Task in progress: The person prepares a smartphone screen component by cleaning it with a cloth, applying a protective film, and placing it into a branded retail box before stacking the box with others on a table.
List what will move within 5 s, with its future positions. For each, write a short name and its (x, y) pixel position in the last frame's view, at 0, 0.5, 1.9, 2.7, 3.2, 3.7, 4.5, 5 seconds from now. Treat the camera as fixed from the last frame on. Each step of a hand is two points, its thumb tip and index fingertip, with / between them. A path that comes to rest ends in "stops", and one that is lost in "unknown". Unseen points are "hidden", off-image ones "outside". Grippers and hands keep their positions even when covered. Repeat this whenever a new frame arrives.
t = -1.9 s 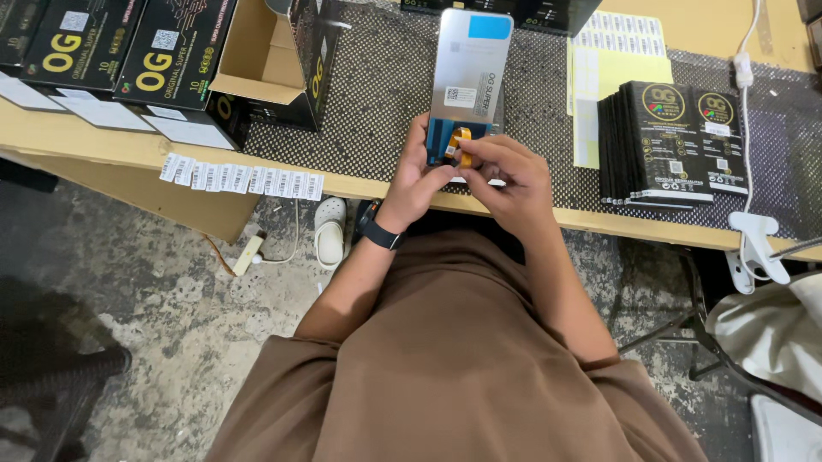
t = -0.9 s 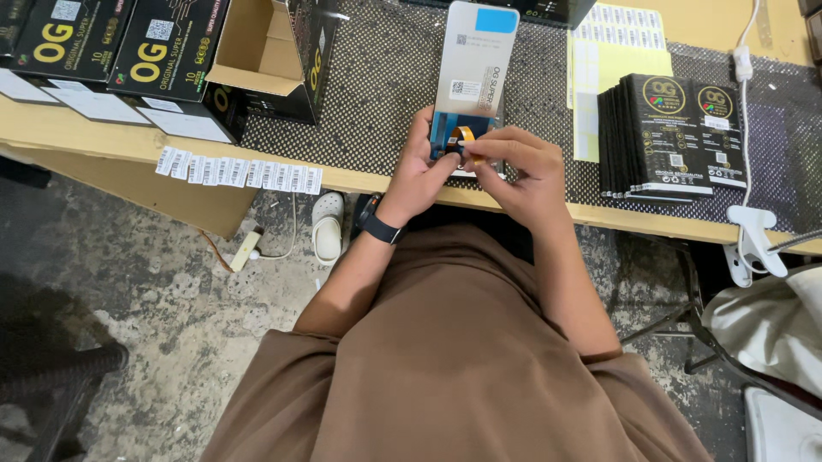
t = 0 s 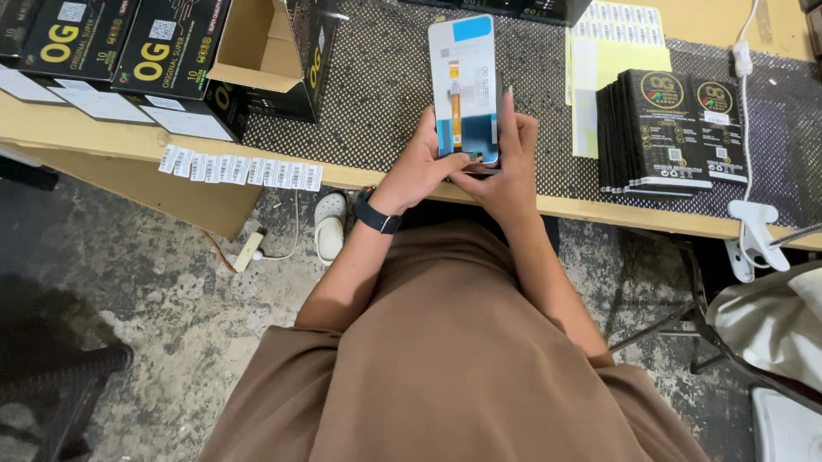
smartphone screen with orange flex cable: (465, 90) (457, 87) (480, 115) (486, 118) (487, 104) (509, 107) (515, 137) (512, 156)
left hand: (470, 153)/(460, 101) (461, 151)/(449, 98) (451, 169)/(471, 107) (457, 168)/(475, 101) (476, 161)/(470, 102) (502, 187)/(508, 134) (525, 168)/(540, 167) (523, 92)/(535, 75)
right hand: (451, 162)/(511, 95) (458, 167)/(491, 125) (496, 116)/(497, 112) (534, 64)/(497, 40) (497, 99)/(532, 42) (510, 111)/(517, 69) (515, 140)/(515, 75) (510, 151)/(505, 82)

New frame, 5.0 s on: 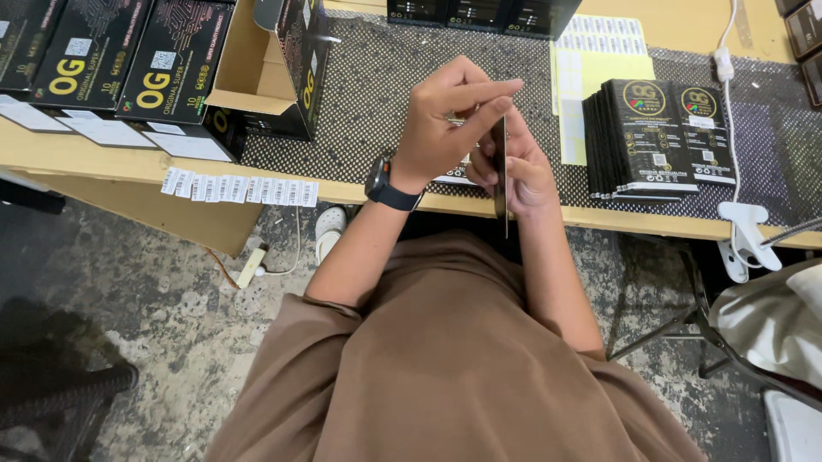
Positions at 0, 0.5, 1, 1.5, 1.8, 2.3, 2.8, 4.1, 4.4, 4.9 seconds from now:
smartphone screen with orange flex cable: (501, 164) (498, 133) (511, 131) (506, 118) (482, 105) (485, 112) (477, 107) (483, 122) (483, 129) (485, 140)
printed clear protective film: hidden hidden hidden hidden (482, 105) (485, 112) (462, 115) (481, 174) (473, 174) (476, 187)
left hand: (507, 104)/(517, 88) (484, 148)/(490, 136) (468, 172)/(488, 172) (444, 155)/(454, 147) (428, 142)/(428, 150) (439, 158)/(444, 132) (435, 151)/(431, 125) (434, 156)/(432, 118) (426, 154)/(417, 112) (430, 158)/(417, 113)
right hand: (499, 160)/(493, 95) (492, 141)/(500, 103) (505, 132)/(514, 110) (567, 111)/(524, 81) (546, 108)/(548, 106) (557, 107)/(555, 105) (467, 130)/(470, 137) (552, 177)/(552, 178) (543, 186)/(544, 185) (540, 189)/(540, 190)

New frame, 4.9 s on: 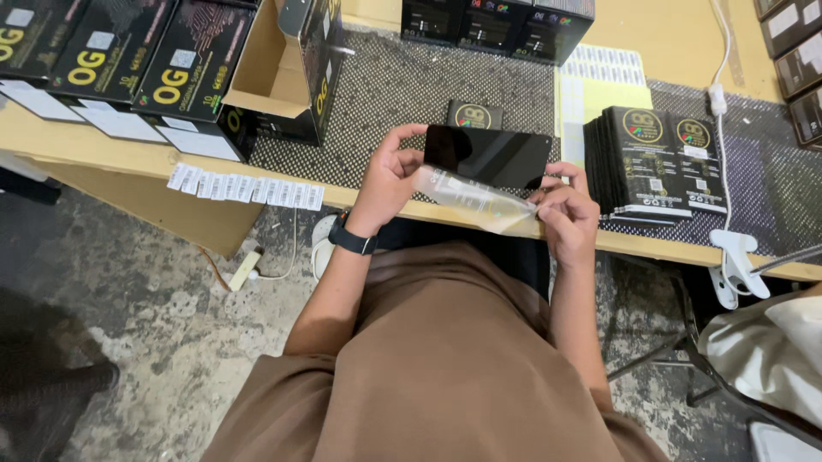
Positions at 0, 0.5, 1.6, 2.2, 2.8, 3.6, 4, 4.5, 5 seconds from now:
smartphone screen with orange flex cable: (488, 157) (488, 159) (489, 163) (489, 170) (488, 172) (489, 181) (490, 187) stops
printed clear protective film: (477, 201) (476, 202) (489, 165) (489, 171) (488, 176) (489, 177) (492, 175) (504, 167) (496, 189)
left hand: (434, 171)/(423, 126) (434, 172)/(425, 127) (431, 171)/(437, 138) (428, 170)/(436, 141) (430, 159)/(435, 149) (430, 164)/(434, 157) (433, 166)/(436, 158) (439, 172)/(441, 159) (446, 174)/(446, 172)
right hand: (539, 207)/(539, 208) (542, 212)/(541, 211) (553, 186)/(567, 175) (549, 197)/(550, 195) (551, 191)/(550, 194) (555, 183)/(555, 188) (562, 180)/(561, 185) (570, 148)/(572, 155) (564, 208)/(556, 212)

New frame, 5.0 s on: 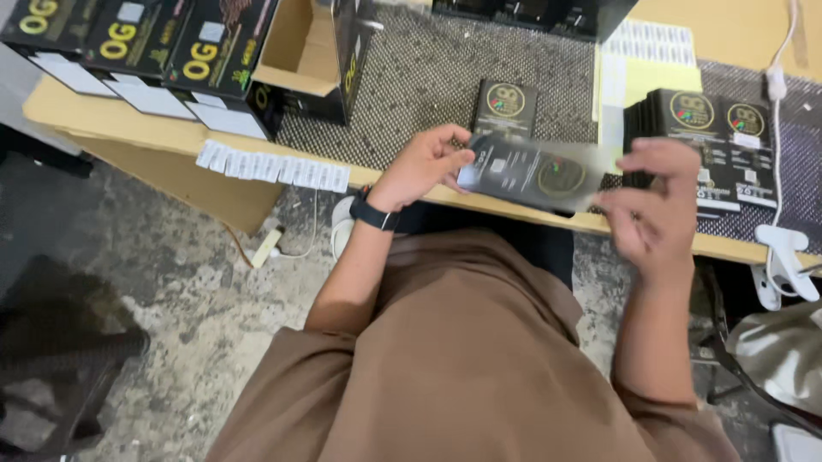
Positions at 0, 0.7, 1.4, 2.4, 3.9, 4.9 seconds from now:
smartphone screen with orange flex cable: (521, 175) (523, 167) (512, 116) (517, 117) (518, 137) (521, 138)
printed clear protective film: (530, 173) (525, 168) (512, 116) (519, 122) (518, 137) (521, 138)
left hand: (476, 157)/(477, 154) (471, 152)/(469, 144) (469, 153)/(459, 121) (469, 159)/(469, 121) (472, 140)/(478, 136) (465, 153)/(474, 138)
right hand: (604, 196)/(596, 200) (621, 195)/(609, 198) (476, 197)/(464, 149) (540, 133)/(526, 120) (555, 136)/(558, 134) (557, 132)/(560, 127)

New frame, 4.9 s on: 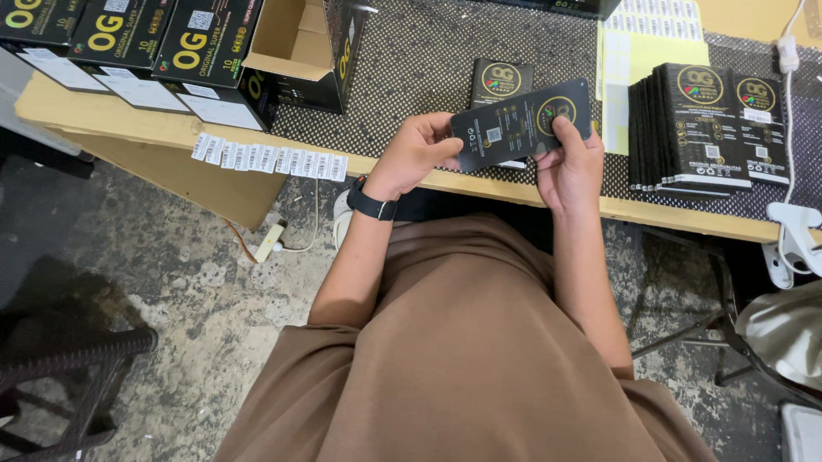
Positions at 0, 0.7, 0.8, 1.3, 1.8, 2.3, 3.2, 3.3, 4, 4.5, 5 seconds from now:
smartphone screen with orange flex cable: (520, 126) (519, 130) (514, 127) (508, 118) (500, 60) (479, 56) (422, 109) (403, 107) (241, 125) (369, 111) (521, 121)
printed clear protective film: (520, 126) (519, 130) (514, 127) (508, 118) (500, 60) (479, 56) (422, 109) hidden hidden hidden hidden
small white barcode sticker: hidden hidden hidden hidden hidden hidden hidden hidden hidden (470, 136) (526, 119)
left hand: (464, 142)/(473, 127) (465, 146)/(476, 118) (459, 141)/(469, 116) (454, 132)/(463, 106) (467, 132)/(453, 103) (455, 130)/(436, 101) (437, 189)/(402, 122) (430, 184)/(397, 121) (240, 188)/(263, 135) (335, 168)/(406, 139) (476, 173)/(496, 137)
right hand: (557, 118)/(561, 114) (549, 124)/(555, 117) (536, 129)/(543, 117) (522, 167)/(536, 114) (494, 138)/(508, 108) (471, 150)/(505, 89) (427, 188)/(425, 159) (412, 201)/(414, 154) (365, 211)/(344, 187) (476, 151)/(482, 138) (507, 116)/(548, 114)

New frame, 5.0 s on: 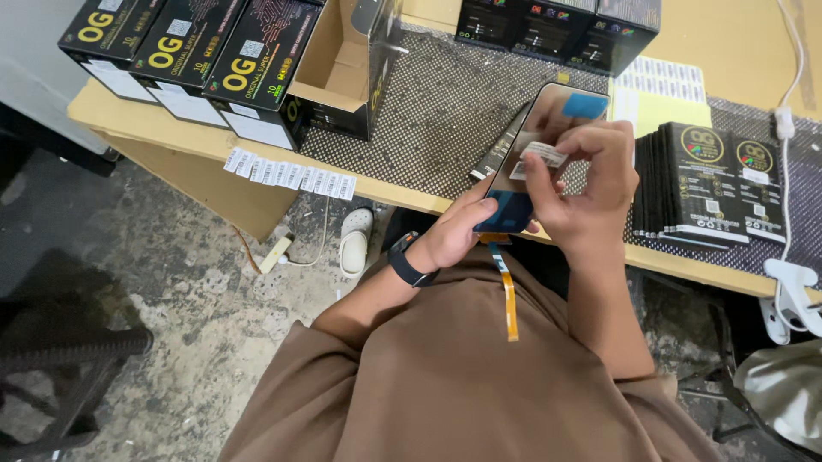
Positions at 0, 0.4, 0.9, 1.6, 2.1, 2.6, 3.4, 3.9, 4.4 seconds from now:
smartphone screen with orange flex cable: (537, 157) (539, 162) (535, 171) (570, 154) (605, 175) (624, 192) (700, 220) (680, 192) (659, 223)
black OG packaging sleeve: (498, 151) (498, 151) (498, 151) (498, 151) (498, 151) (517, 158) (559, 206) (672, 196) (746, 159)
printed clear protective film: hidden hidden hidden (570, 154) (605, 175) (624, 192) (700, 220) (680, 192) hidden
small white barcode sticker: (545, 154) (540, 154) (529, 162) hidden hidden hidden hidden hidden hidden
left hand: (491, 200)/(513, 169) (500, 216)/(527, 185) (491, 200)/(543, 195) (543, 209)/(553, 153) (573, 217)/(589, 165) (514, 203)/(507, 179) (536, 257)/(584, 177) (615, 248)/(647, 153) (715, 195)/(691, 103)
right hand: (527, 150)/(565, 151) (524, 155)/(590, 158) (558, 146)/(647, 133) (556, 206)/(570, 184) (610, 214)/(596, 208) (620, 213)/(623, 209) (688, 244)/(702, 232) (652, 242)/(687, 199) (643, 234)/(673, 201)

